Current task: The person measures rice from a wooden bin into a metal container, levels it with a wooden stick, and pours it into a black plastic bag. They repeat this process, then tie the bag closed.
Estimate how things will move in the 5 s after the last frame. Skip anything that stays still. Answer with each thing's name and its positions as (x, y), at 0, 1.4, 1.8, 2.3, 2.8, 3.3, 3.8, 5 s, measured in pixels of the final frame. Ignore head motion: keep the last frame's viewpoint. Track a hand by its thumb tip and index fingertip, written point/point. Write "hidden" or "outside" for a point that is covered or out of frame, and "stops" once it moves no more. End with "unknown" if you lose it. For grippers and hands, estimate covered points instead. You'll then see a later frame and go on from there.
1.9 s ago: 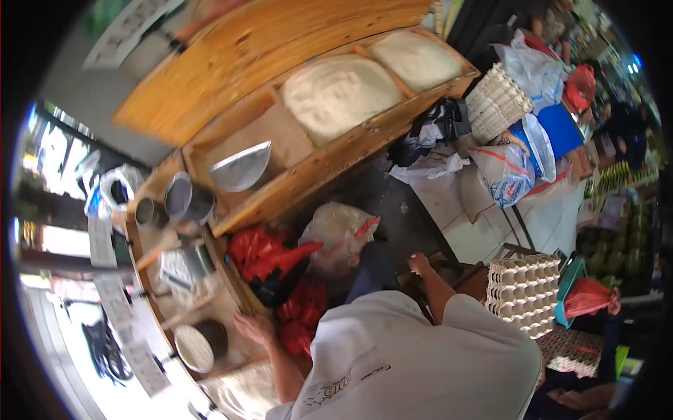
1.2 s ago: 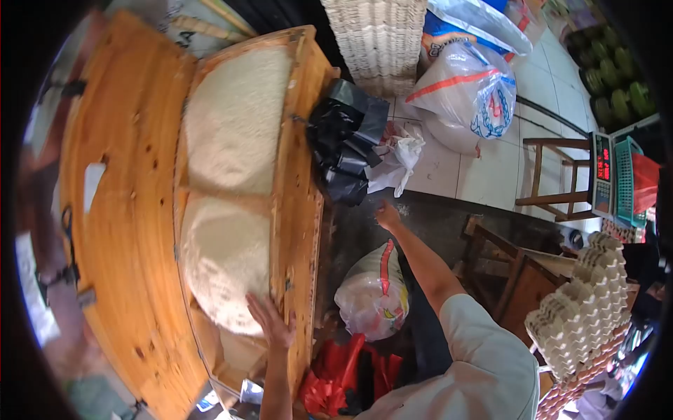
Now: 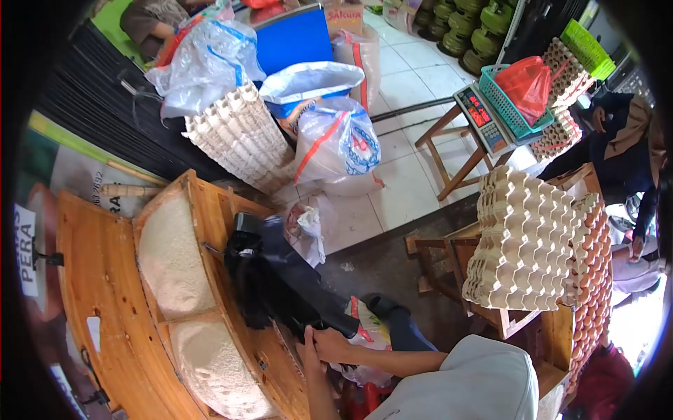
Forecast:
black plastic bag: (292, 286) (294, 293) (273, 295) (266, 302) (252, 293) (259, 298) (251, 286) (253, 306)
left hand: (309, 330)/(308, 326) (309, 332)/(314, 339) (285, 328)/(292, 323) (259, 327)/(266, 323) (254, 357)/(250, 354) (252, 329)/(253, 325) (259, 332)/(238, 333) (275, 350)/(277, 358)
right hand: (315, 343)/(315, 333) (327, 261)/(327, 264) (312, 317)/(317, 313) (278, 293)/(288, 297) (299, 267)/(304, 261) (288, 294)/(281, 285) (283, 288)/(280, 278) (288, 353)/(297, 349)

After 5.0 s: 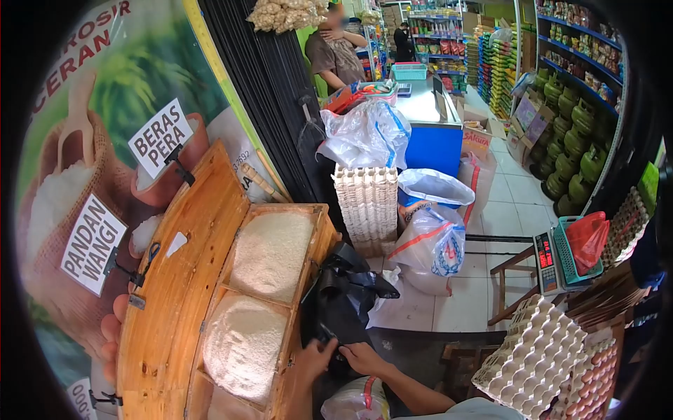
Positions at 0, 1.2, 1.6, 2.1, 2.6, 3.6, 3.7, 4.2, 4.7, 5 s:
black plastic bag: (339, 310) (330, 340) (315, 336) (329, 339) (343, 414) outside outside hidden hidden hidden
left hand: (331, 344)/(326, 352) (285, 365)/(277, 357) (327, 373)/(324, 372) (339, 387)/(337, 387) outside unknown
right hand: (341, 350)/(346, 353) (410, 307)/(408, 317) (329, 334)/(332, 345) (316, 288)/(319, 275) (319, 285)/(323, 272) outside outside outside unknown

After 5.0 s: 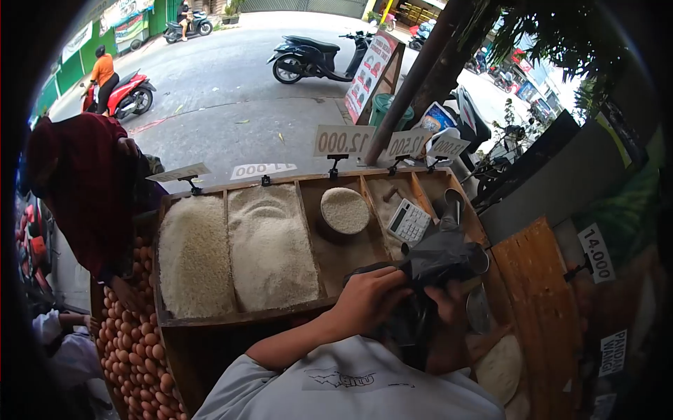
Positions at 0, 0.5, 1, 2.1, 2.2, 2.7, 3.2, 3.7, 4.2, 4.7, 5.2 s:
black plastic bag: (426, 275) (398, 258) (377, 237) (401, 194) (395, 183) (435, 158) (424, 164) (355, 208) (371, 205) (357, 205) (340, 225)
left hand: (407, 293)/(404, 280) (325, 261)/(330, 259) (348, 200)/(350, 199) (396, 171)/(393, 160) (381, 169)/(381, 156) (389, 169)/(391, 159) (374, 152)/(378, 142) (319, 198)/(322, 192) (342, 200)/(346, 192) (327, 202)/(329, 184) (311, 223)/(316, 215)
right hand: (432, 287)/(430, 264) (472, 240)/(470, 238) (429, 232)/(433, 226) (445, 173)/(443, 168) (444, 164)/(439, 162) (470, 185)/(473, 185) (434, 204)/(442, 202) (364, 254)/(365, 242) (368, 255)/(370, 250) (371, 247)/(373, 241) (356, 254)/(356, 245)

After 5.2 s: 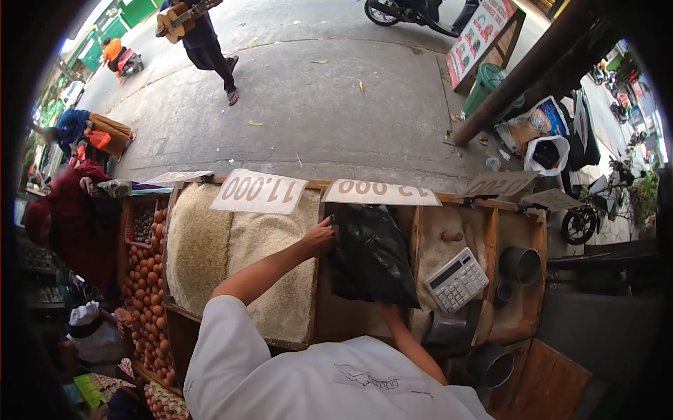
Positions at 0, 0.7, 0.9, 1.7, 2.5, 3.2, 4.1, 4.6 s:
black plastic bag: (370, 257) (369, 258) (375, 256) (396, 271) (367, 320) (369, 336) (371, 317) (368, 254)
large metal measuring can: hidden hidden hidden hidden (369, 275) (365, 290) (365, 279) (367, 289)
left hand: (332, 247)/(342, 237) (324, 234)/(329, 218) (340, 251)/(359, 226) (340, 292)/(362, 261) (341, 299)/(364, 306) (338, 341)/(340, 336) (350, 294)/(320, 268) (357, 327)/(332, 298)
right hand: (375, 298)/(381, 285) (374, 302)/(384, 282) (376, 299)/(386, 280) (415, 329)/(418, 304) (361, 226)/(381, 235) (398, 200)/(399, 196) (390, 273)/(402, 250) (396, 276)/(395, 263)

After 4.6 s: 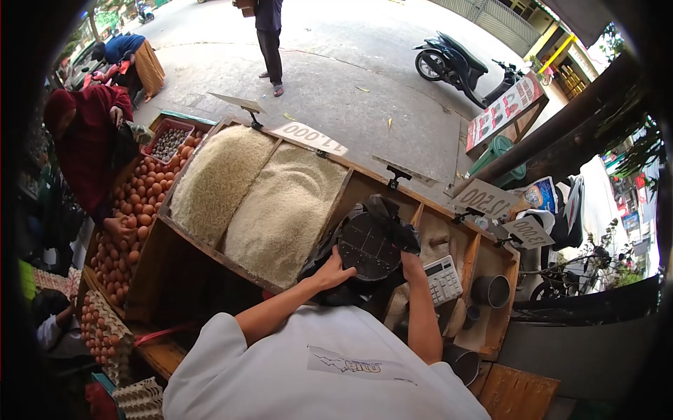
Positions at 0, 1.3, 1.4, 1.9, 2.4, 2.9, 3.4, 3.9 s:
black plastic bag: (381, 215) (374, 252) (367, 247) (367, 252) (364, 253) (363, 253) (362, 254) (366, 231)
large metal measuring can: (369, 247) (459, 299) (456, 297) (454, 295) (448, 295) (443, 295) (447, 292) (454, 297)
left hand: (355, 272)/(337, 246) (361, 263)/(363, 251) (369, 262)/(374, 249) (374, 227)/(391, 221) (368, 251)/(394, 227) (375, 213)/(384, 204) (382, 220)/(387, 212) (404, 182)/(397, 164)
right hand: (396, 243)/(396, 236) (518, 306)/(512, 304) (513, 305)/(507, 303) (503, 305)/(499, 304) (498, 302)/(493, 302) (494, 302)/(490, 300) (495, 296)/(493, 295) (501, 300)/(497, 301)

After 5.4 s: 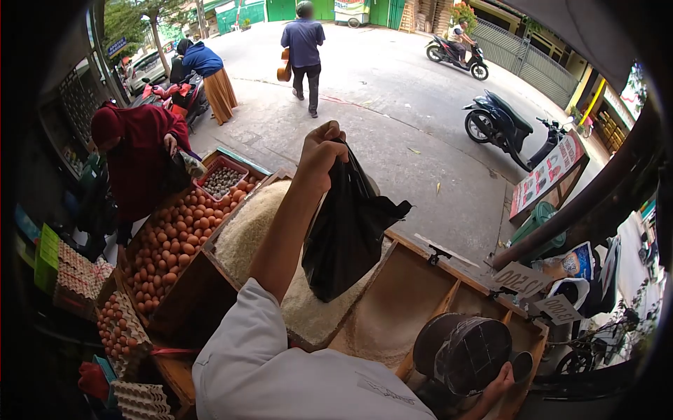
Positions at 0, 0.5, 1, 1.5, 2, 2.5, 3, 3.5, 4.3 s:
black plastic bag: (345, 231) (339, 254) (337, 261) (326, 255) stops
large metal measuring can: (463, 352) (457, 350) (446, 349) (433, 327) (416, 321) (425, 295) (425, 289) (422, 293) (375, 325)
left hand: (343, 156)/(330, 143) (315, 210)/(308, 204) (290, 247)/(285, 233) (375, 319)/(371, 333) (378, 302)/(389, 306) (387, 285)/(394, 289) (390, 278)/(393, 281) (385, 288)/(382, 293) (360, 344)/(359, 343)
right hand: (510, 362)/(506, 361) (504, 359)/(502, 358) (495, 356)/(492, 354) (479, 339)/(476, 337) (447, 341)/(444, 338) (436, 308)/(453, 303) (406, 296)/(439, 289) (407, 291)/(432, 277) (380, 309)/(390, 299)

